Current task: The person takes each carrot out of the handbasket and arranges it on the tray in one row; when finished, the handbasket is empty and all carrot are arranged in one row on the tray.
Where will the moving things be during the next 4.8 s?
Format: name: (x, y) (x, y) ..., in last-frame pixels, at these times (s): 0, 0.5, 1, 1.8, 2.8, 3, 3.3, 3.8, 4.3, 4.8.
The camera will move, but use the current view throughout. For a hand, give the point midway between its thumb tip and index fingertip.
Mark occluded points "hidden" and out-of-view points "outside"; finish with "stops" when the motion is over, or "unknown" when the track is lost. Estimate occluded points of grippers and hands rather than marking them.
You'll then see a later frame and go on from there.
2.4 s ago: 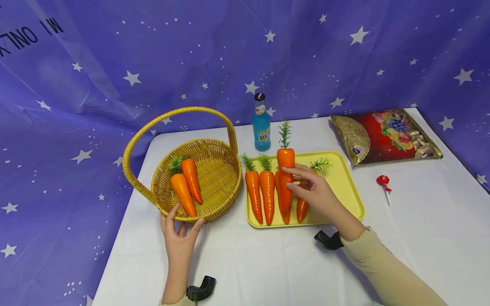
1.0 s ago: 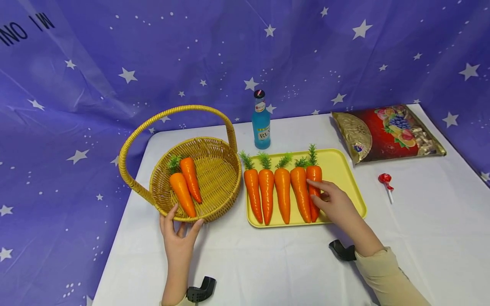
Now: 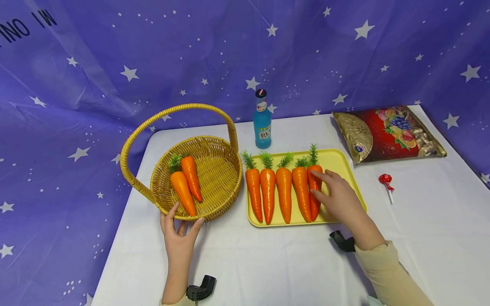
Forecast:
orange carrot with a short stem: (191, 176) (191, 176) (191, 176) (191, 176) (190, 179) (189, 181) (189, 177) (188, 172) (205, 163) (252, 163)
right hand: (312, 182) (261, 170) (206, 176) (190, 180) (182, 193) (180, 195) (180, 191) (182, 185) (201, 182) (250, 182)

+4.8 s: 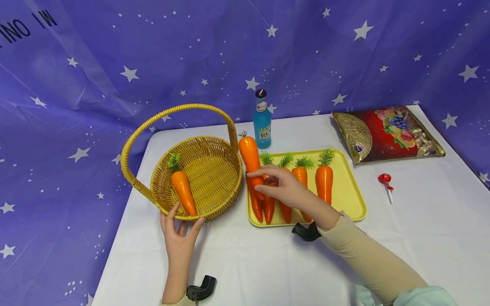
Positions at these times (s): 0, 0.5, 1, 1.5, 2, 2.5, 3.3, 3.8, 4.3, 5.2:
orange carrot with a short stem: (252, 163) (312, 162) (350, 179) (339, 184) stops
right hand: (250, 182) (307, 174) (343, 187) (333, 194) (327, 195) (328, 197) (330, 189) (263, 172) (209, 179) (184, 188)

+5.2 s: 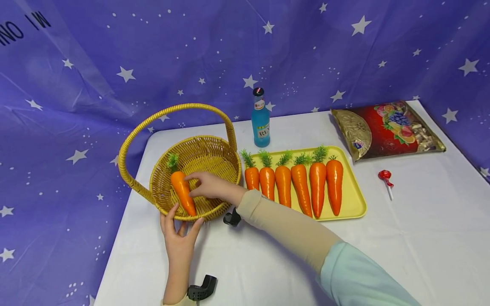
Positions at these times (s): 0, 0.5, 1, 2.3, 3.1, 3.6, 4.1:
orange carrot with green leaves: (182, 191) (182, 191) (180, 192) (185, 173) (242, 170) (300, 166) (356, 169)
right hand: (183, 188) (178, 196) (174, 204) (184, 189) (242, 188) (298, 179) (350, 183)

